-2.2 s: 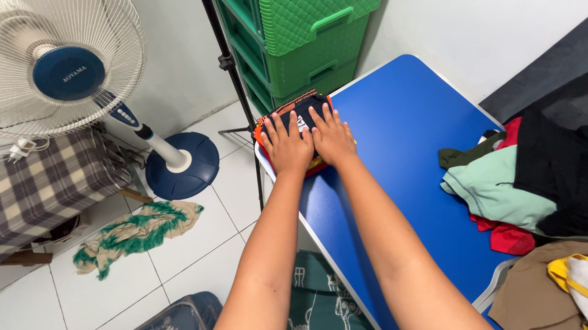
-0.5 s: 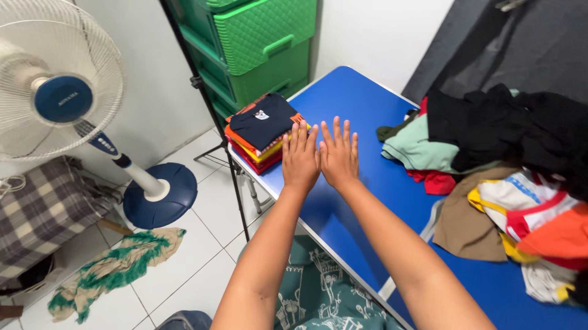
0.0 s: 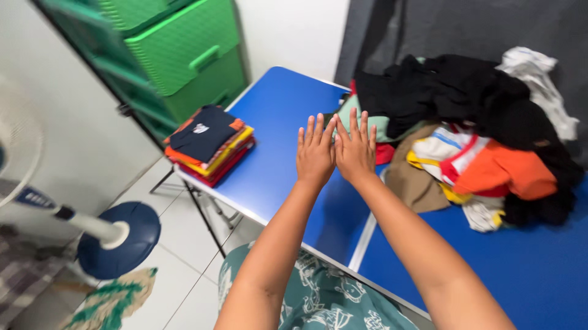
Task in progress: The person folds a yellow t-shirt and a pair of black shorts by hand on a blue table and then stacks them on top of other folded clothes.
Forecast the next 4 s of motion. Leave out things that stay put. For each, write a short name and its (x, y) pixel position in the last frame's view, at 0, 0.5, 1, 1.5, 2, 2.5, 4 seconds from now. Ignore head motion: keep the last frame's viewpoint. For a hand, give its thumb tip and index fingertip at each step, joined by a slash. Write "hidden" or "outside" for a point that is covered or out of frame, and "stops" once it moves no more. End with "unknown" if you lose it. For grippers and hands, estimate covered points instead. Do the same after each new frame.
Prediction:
black shorts: (516, 119) (516, 119) (516, 119) (513, 123) (366, 209) (293, 222) (253, 224)
left hand: (336, 138)/(333, 118) (369, 142)/(372, 119) (393, 150)/(397, 129) (378, 137)/(375, 105) (292, 161)/(286, 145) (245, 201)/(239, 198) (207, 203)/(200, 201)
right hand: (337, 138)/(337, 116) (378, 134)/(392, 107) (431, 126)/(442, 101) (407, 121)/(402, 105) (300, 157)/(292, 147) (260, 200)/(262, 189) (280, 203)/(280, 186)

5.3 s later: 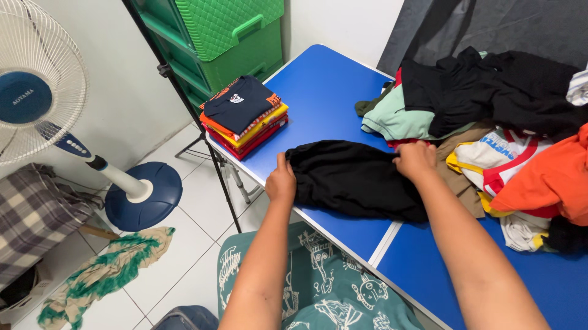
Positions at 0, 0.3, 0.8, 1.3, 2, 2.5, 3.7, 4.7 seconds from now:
black shorts: (355, 181) (354, 174) (356, 169) (361, 168) (358, 168) (361, 167) (360, 166) (360, 161)
left hand: (289, 163)/(284, 156) (287, 162)/(281, 156) (293, 158)/(279, 162) (302, 167)/(298, 155) (292, 163)/(282, 162) (320, 193)/(319, 181) (322, 191)/(319, 183) (316, 191)/(315, 188)
right hand: (393, 162)/(397, 154) (397, 135)/(404, 132) (349, 171)/(350, 158) (350, 170)/(352, 158) (349, 170)/(352, 158) (335, 198)/(331, 175) (331, 198)/(331, 173) (365, 182)/(354, 176)

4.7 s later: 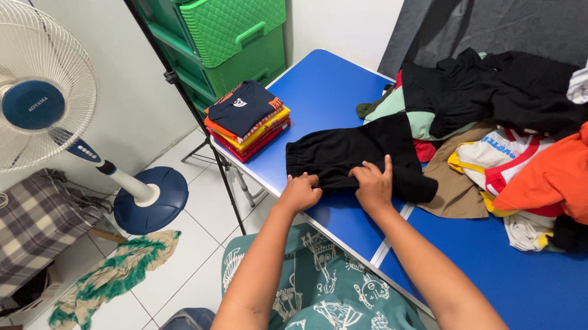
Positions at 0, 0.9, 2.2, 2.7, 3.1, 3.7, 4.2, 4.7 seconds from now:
black shorts: (359, 160) (354, 171) (352, 177) stops
left hand: (316, 190)/(315, 188) (316, 184)/(304, 181) (327, 216)/(311, 171) (327, 215)/(312, 172) unknown
right hand: (365, 181)/(353, 175) (387, 212)/(381, 210) (369, 197)/(377, 183) (372, 195)/(369, 187) (369, 182)/(377, 189) (391, 183)/(385, 171) (392, 167)/(388, 154) (355, 193)/(364, 164)

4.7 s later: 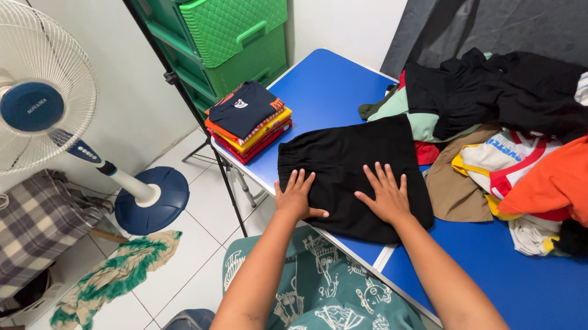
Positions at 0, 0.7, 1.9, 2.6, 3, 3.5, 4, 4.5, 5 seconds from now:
black shorts: (354, 179) (354, 177) (346, 199) (349, 200) (349, 203) (350, 196) (352, 181) (352, 191) (348, 193)
left hand: (327, 221)/(311, 173) (325, 217)/(312, 175) (308, 163)/(300, 163) (302, 162)/(298, 138) (301, 160)/(294, 148) (306, 148)/(296, 142) (304, 150)/(299, 142) (297, 163)/(287, 148) (293, 180)/(281, 161)
right hand: (357, 196)/(366, 166) (363, 191)/(374, 166) (382, 166)/(389, 142) (381, 165)/(396, 150) (386, 167)/(395, 163) (398, 156)/(403, 152) (409, 163)/(413, 157) (400, 204)/(405, 200) (375, 223)/(393, 211)

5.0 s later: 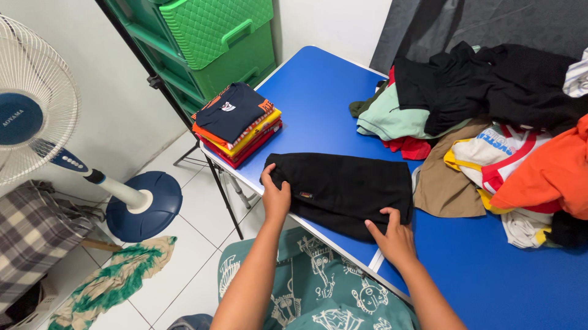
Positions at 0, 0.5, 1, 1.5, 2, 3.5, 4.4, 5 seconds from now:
black shorts: (340, 193) (343, 175) stops
left hand: (285, 183)/(272, 164) (294, 176)/(277, 155) (284, 170)/(264, 160) (282, 170)/(270, 168) (284, 169)/(272, 167) (332, 198)/(331, 184) (324, 193)/(329, 184) (328, 201)/(337, 187)
right hand: (369, 223)/(386, 210) (378, 196)/(393, 181) (383, 190)/(394, 179) (391, 187)/(395, 178) (386, 188)/(397, 176) (394, 184)/(402, 171) (394, 187)/(410, 168) (396, 184)/(411, 168)

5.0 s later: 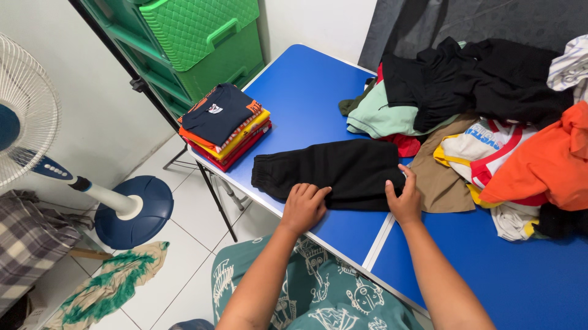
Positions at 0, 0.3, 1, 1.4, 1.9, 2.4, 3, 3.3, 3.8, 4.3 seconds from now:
left hand: (321, 201)/(329, 187) (329, 202)/(329, 192) (332, 210)/(328, 196) (333, 208)/(329, 196) (328, 200)/(328, 195) (327, 203)/(328, 196) (336, 201)/(343, 191) (341, 203)/(344, 194) (345, 213)/(345, 196) (344, 209)/(345, 197)
right hand: (388, 182)/(402, 165) (390, 184)/(397, 171) (396, 181)/(400, 170) (398, 182)/(396, 178) (396, 185)/(395, 174) (401, 171)/(394, 172) (399, 167)/(384, 173) (399, 167)/(386, 170) (380, 172)/(385, 169) (379, 191)/(406, 177)

